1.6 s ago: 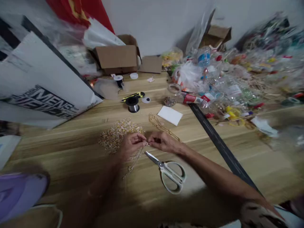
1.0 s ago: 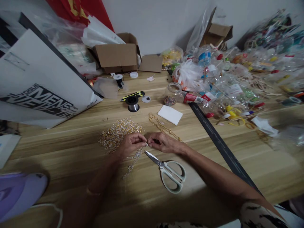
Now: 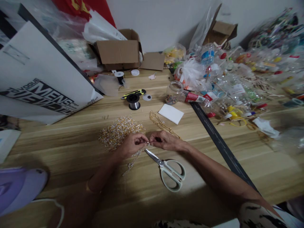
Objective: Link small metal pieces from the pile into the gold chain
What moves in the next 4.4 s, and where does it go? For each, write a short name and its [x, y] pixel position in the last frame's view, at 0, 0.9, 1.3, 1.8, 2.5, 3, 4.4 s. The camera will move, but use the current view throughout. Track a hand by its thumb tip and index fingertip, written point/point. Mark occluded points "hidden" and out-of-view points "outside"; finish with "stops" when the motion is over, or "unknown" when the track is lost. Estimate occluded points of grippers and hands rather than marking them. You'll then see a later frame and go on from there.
left hand: [147, 144]/[148, 143] [149, 141]/[147, 139] [148, 141]/[146, 140] [148, 140]/[145, 137] [148, 141]/[147, 138] [147, 140]/[148, 138] [147, 139]/[145, 139]
right hand: [152, 144]/[152, 145] [150, 138]/[151, 140] [150, 138]/[150, 139] [150, 137]/[150, 138] [150, 138]/[150, 138] [149, 139]/[151, 141] [150, 136]/[151, 136]

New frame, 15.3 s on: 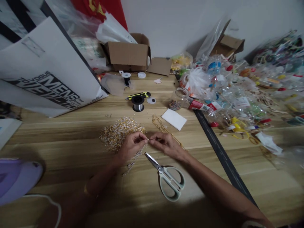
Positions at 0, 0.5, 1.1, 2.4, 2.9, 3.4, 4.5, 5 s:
left hand: [148, 141]/[147, 141] [148, 142]/[148, 142] [148, 142]/[148, 142] [150, 146]/[151, 146] [149, 146]/[150, 146] [149, 145]/[149, 144] stops
right hand: [151, 143]/[150, 144] [152, 142]/[151, 145] [151, 143]/[151, 144] [151, 148]/[153, 150] [151, 148]/[153, 149] [152, 142]/[153, 143] [152, 142]/[152, 142] [151, 144]/[151, 144]

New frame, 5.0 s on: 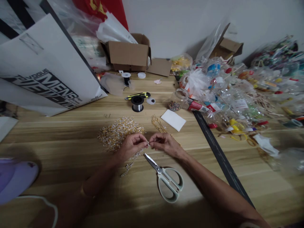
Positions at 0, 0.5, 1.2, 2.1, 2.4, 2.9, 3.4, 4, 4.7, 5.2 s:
left hand: [148, 144]/[147, 144] [149, 143]/[147, 143] [149, 143]/[146, 144] [148, 143]/[147, 143] [147, 143]/[147, 143] [148, 143]/[148, 142] [149, 145]/[150, 143] [149, 147]/[150, 145] [148, 147]/[149, 147] [148, 150]/[151, 149]
right hand: [150, 145]/[150, 145] [150, 142]/[150, 144] [150, 143]/[150, 146] [150, 140]/[150, 141] [150, 140]/[150, 142] [151, 143]/[151, 145] [152, 145]/[151, 148] [151, 147]/[151, 149] [151, 147]/[151, 150] [152, 149]/[150, 152]

